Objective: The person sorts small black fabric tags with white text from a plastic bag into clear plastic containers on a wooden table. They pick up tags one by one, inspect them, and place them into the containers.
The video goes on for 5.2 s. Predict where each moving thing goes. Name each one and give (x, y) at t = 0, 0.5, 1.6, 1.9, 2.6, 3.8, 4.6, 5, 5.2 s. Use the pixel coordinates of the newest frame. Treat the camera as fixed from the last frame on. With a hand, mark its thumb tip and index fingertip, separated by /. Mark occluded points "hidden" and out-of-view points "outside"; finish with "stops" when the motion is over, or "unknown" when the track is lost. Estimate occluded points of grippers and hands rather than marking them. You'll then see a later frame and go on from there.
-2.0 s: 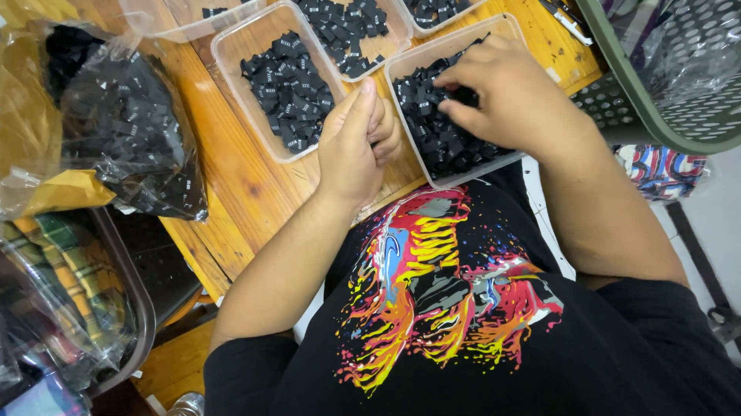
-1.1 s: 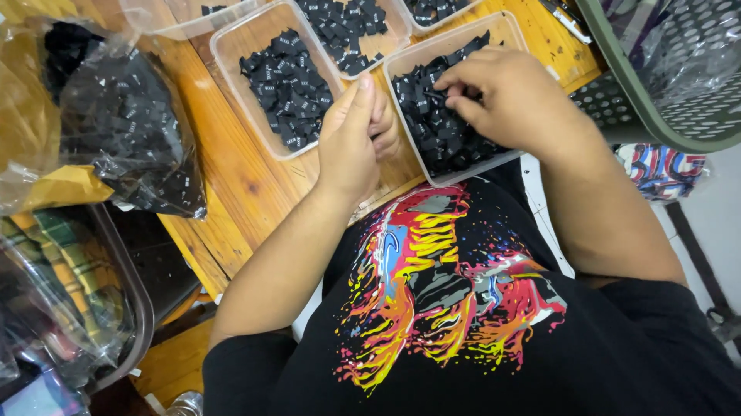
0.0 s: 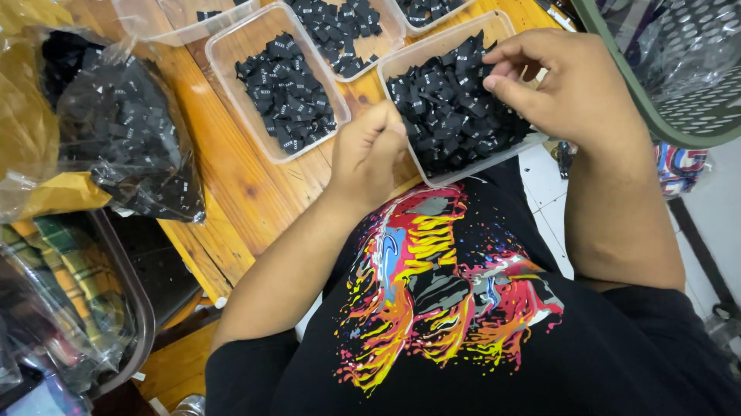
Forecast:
left hand: (397, 128)/(390, 152) (385, 139)/(361, 152) (426, 134)/(423, 112) (426, 133)/(422, 138) (392, 118)/(380, 139) (392, 142)/(370, 144) (394, 152)/(371, 152) stops
right hand: (493, 79)/(488, 62) (514, 57)/(504, 47) (433, 112)/(444, 109) (426, 123)/(436, 120) (505, 41)/(503, 36) (473, 110)/(447, 68) (506, 117)/(479, 99) (475, 117)/(455, 79) (480, 107)/(470, 67)

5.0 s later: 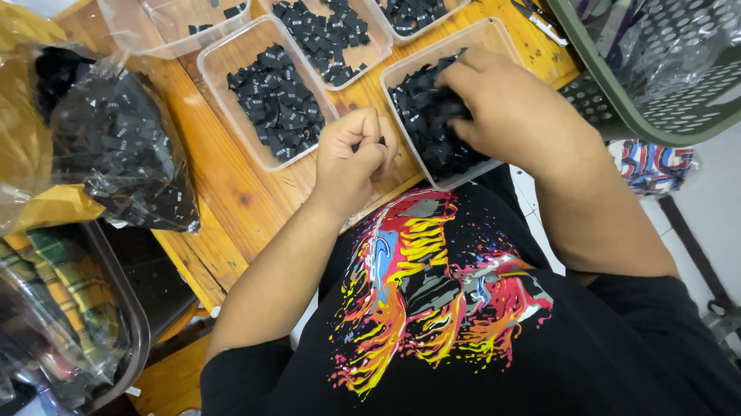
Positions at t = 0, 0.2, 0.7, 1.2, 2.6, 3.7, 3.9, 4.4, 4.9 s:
left hand: (382, 154)/(360, 154) (383, 156)/(360, 157) (387, 155)/(366, 156) (412, 174)/(394, 176) (409, 168)/(392, 172) (385, 148)/(374, 151) (378, 144)/(371, 132) (373, 131)/(375, 125) (379, 124)/(384, 122)
right hand: (462, 121)/(442, 85) (467, 112)/(455, 73) (461, 135)/(459, 99) (476, 109)/(492, 94) (450, 125)/(479, 109) (477, 86)/(465, 71) (469, 90)/(462, 73) (427, 126)/(420, 100) (446, 105)/(448, 103)

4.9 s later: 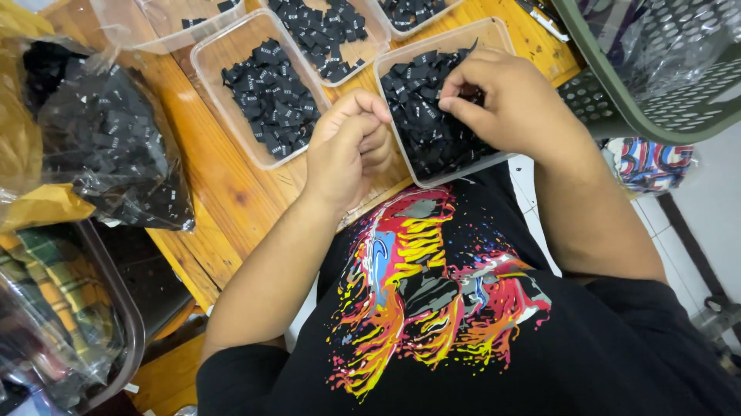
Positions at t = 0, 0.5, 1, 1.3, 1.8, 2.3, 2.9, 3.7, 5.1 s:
small black fabric tag: hidden hidden hidden (449, 104) (458, 105) (450, 123) (452, 137) hidden hidden
handful of black fabric tags: hidden hidden hidden hidden hidden hidden (402, 148) (382, 146) (381, 127)
left hand: (377, 122)/(383, 120) (376, 124)/(386, 123) (411, 139)/(421, 130) (411, 129)/(419, 121) (449, 109)/(459, 100) (438, 133)/(438, 135) (439, 137)/(437, 138) (391, 125)/(373, 139) (398, 130)/(411, 132)
right hand: (446, 102)/(448, 100) (434, 120)/(432, 113) (439, 116)/(452, 105) (448, 110)/(451, 100) (459, 93)/(466, 99) (452, 126)/(456, 112) (467, 135)/(466, 115) (469, 96)/(463, 82) (438, 129)/(440, 127)

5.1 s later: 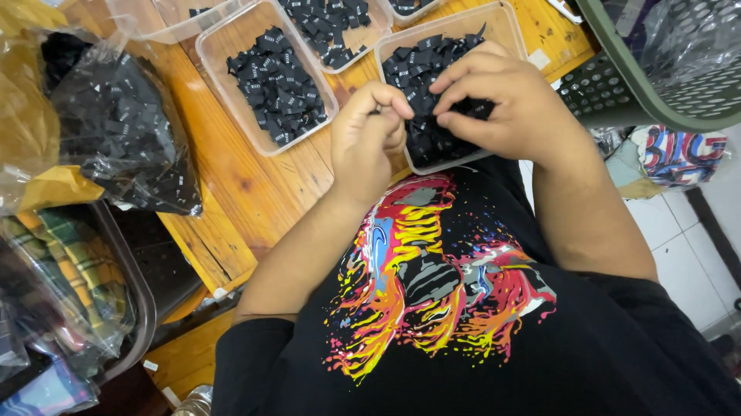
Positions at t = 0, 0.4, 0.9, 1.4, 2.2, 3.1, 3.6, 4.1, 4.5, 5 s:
handful of black fabric tags: (376, 112) (376, 116) (376, 122) (390, 127) (413, 135) (375, 138) (367, 129) (401, 133) (409, 134) (390, 132)
left hand: (394, 115)/(406, 117) (390, 108)/(409, 112) (400, 104)/(418, 114) (390, 102)/(414, 117) (438, 123)/(437, 109) (397, 123)/(392, 151) (399, 120)/(373, 130) (433, 119)/(436, 97) (441, 121)/(432, 133) (393, 111)/(416, 109)
right hand: (436, 114)/(437, 112) (457, 91)/(457, 87) (457, 99)/(455, 86) (433, 126)/(440, 104) (455, 97)/(462, 99) (449, 150)/(439, 138) (442, 136)/(440, 134) (451, 101)/(453, 98) (448, 108)/(448, 103) (472, 93)/(466, 73)

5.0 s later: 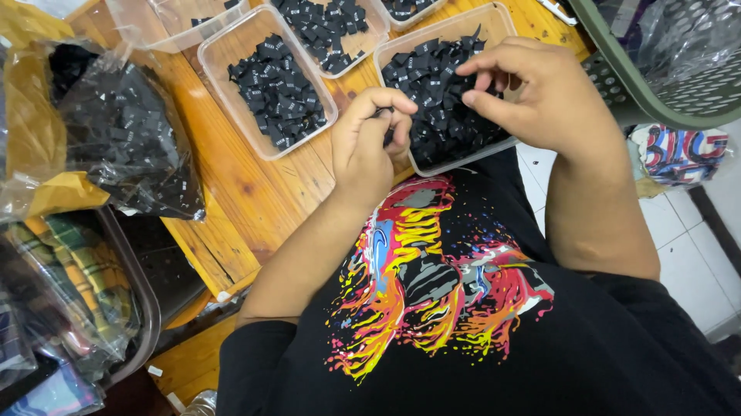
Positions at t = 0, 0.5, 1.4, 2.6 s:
handful of black fabric tags: (386, 134) (375, 146) (370, 137) (379, 148)
left hand: (388, 114)/(411, 112) (387, 140)/(375, 126) (347, 78)/(372, 131) (342, 77)/(367, 125)
right hand: (466, 95)/(460, 75) (487, 114)/(479, 102) (502, 122)/(491, 103) (487, 116)/(465, 100)

